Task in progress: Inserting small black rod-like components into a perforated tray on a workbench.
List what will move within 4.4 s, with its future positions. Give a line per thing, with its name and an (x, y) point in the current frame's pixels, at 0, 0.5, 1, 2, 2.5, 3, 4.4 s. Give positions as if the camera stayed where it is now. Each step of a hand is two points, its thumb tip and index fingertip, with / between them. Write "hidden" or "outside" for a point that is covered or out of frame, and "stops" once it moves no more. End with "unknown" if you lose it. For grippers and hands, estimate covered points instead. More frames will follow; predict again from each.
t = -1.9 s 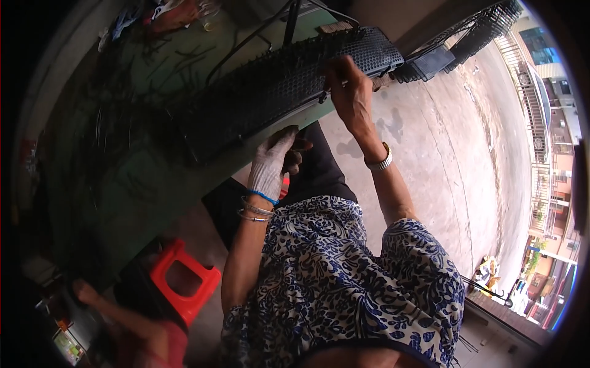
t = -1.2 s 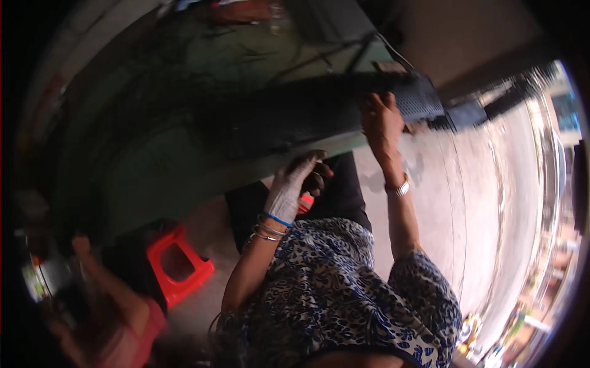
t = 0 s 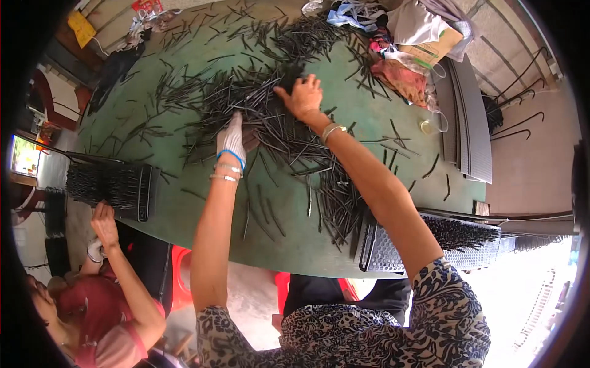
bundle of black rods: hidden hidden hidden (320, 150) (316, 152) (309, 137) (314, 163)
left hand: (238, 112)/(245, 122) (289, 120)/(289, 122) (291, 161)/(288, 164) (312, 124)/(315, 128) (287, 115)/(290, 123) (282, 109)/(287, 115) (298, 142)/(311, 139)
right hand: (278, 89)/(301, 82) (291, 119)/(289, 113) (344, 135)/(360, 137) (317, 154)/(317, 149) (315, 190)/(331, 144) (328, 160)/(337, 142) (312, 156)/(322, 144)

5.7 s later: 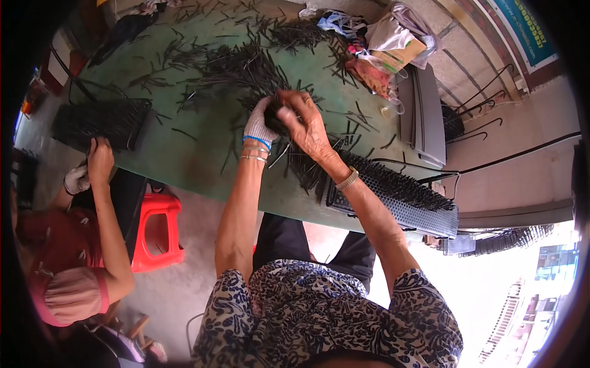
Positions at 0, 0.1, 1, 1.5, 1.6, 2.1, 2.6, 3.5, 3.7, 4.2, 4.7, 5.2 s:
bundle of black rods: (277, 115) (284, 117) (280, 122) (271, 118) (274, 121) (274, 122) (257, 119) (255, 164) (252, 160) (261, 134) (249, 127) (257, 141)
left hand: (267, 96)/(274, 98) (270, 94)/(276, 96) (272, 96)/(276, 97) (284, 128)/(265, 114) (281, 129)/(271, 123) (288, 130)/(272, 114) (264, 107)/(265, 112) (253, 142)/(258, 141) (246, 142)/(252, 140) (257, 109)/(267, 112) (266, 133)/(255, 124) (272, 144)/(255, 129)
right hand: (283, 107)/(285, 92) (310, 88)/(298, 87) (301, 112)/(283, 115) (272, 114)/(284, 103) (258, 121)/(277, 105) (276, 99)/(275, 97) (296, 134)/(317, 128) (239, 128)/(258, 108) (256, 120)/(257, 116) (267, 121)/(267, 119) (273, 104)/(266, 105) (260, 120)/(259, 124)

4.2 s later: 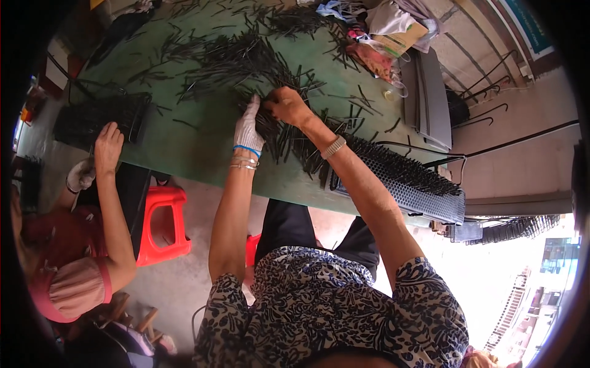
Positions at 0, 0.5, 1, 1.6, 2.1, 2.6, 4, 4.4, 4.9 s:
bundle of black rods: (261, 120) (248, 114) (256, 127) (262, 134) (257, 133) (252, 131) (318, 178) (310, 193) (325, 194)
left hand: (255, 95)/(265, 98) (265, 118)/(254, 110) (273, 129)/(254, 115) (273, 134)/(259, 124) (267, 131)/(256, 119) (265, 135)/(259, 125) (329, 174)/(333, 183) (318, 188)/(324, 193) (333, 194)/(337, 195)
right hand: (266, 107)/(266, 105) (270, 88)/(264, 90) (257, 105)/(257, 110) (240, 105)/(248, 117) (239, 112)/(243, 110) (272, 108)/(268, 108) (385, 132)/(382, 132) (381, 135)/(384, 136) (355, 142)/(358, 137)

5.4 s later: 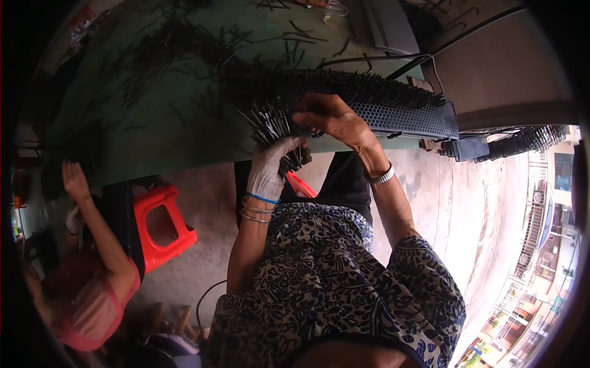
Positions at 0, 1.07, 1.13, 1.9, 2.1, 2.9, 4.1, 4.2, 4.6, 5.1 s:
left hand: (292, 136)/(300, 139) (284, 132)/(290, 129) (286, 132)/(290, 129) (292, 129)/(297, 130) (283, 131)/(290, 129) (296, 134)/(298, 132) (301, 135)/(305, 135) (305, 137)/(308, 137) (299, 136)/(302, 134) (297, 134)/(304, 134)
right hand: (296, 118)/(299, 118) (308, 72)/(307, 67) (305, 76)/(304, 70) (301, 117)/(297, 116) (324, 87)/(322, 85) (323, 70)/(325, 67) (302, 108)/(301, 101) (301, 122)/(299, 116) (322, 110)/(319, 109) (333, 74)/(333, 70)

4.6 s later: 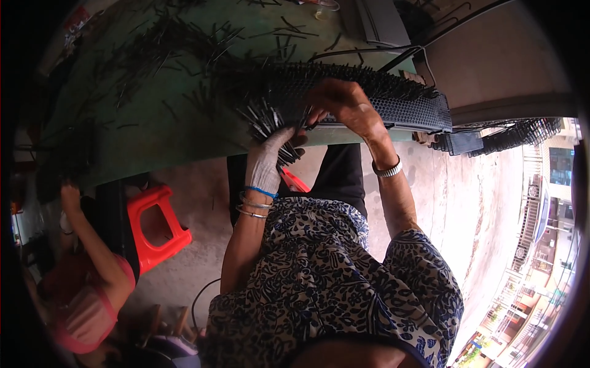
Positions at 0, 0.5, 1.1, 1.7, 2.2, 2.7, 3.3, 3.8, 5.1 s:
bundle of black rods: (272, 129) (276, 133) (273, 132) (276, 130) (280, 129) (284, 129) (285, 129) stops
left hand: (290, 128)/(294, 127) (288, 127)/(296, 127) (286, 127)/(292, 125) (290, 127)/(294, 128) (296, 125)/(301, 128) (302, 128)/(307, 129) stops
right hand: (314, 101)/(310, 101) (324, 66)/(324, 62) (312, 71)/(310, 65) (308, 68)/(305, 60) (307, 78)/(307, 63) (306, 114)/(306, 115) (313, 112)/(309, 113) (316, 111)/(310, 109) (336, 68)/(335, 64)

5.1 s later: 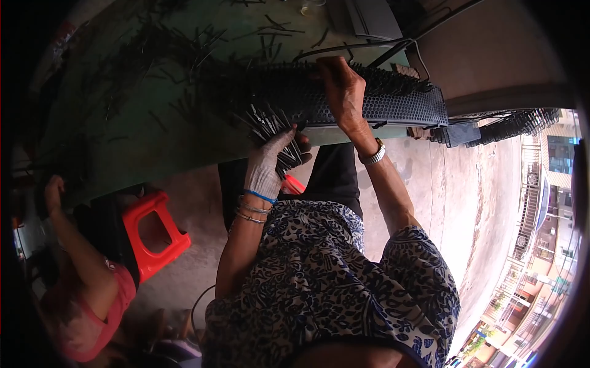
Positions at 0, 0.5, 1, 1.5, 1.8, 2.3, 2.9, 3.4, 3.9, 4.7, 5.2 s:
left hand: (286, 129)/(295, 128) (291, 130)/(297, 133) (298, 133)/(302, 131) (303, 129)/(305, 130) (299, 127)/(302, 129) (302, 129)/(304, 131) (299, 130)/(307, 127) (294, 132)/(300, 130) (294, 132)/(301, 136) stops
right hand: (323, 67)/(321, 62) (310, 74)/(308, 65) (303, 119)/(298, 114) (306, 114)/(302, 115) (308, 112)/(306, 113) (308, 110)/(307, 111) (334, 66)/(334, 64) (327, 73)/(326, 66) (323, 74)/(323, 66) (315, 69)/(314, 64) (302, 114)/(302, 105)

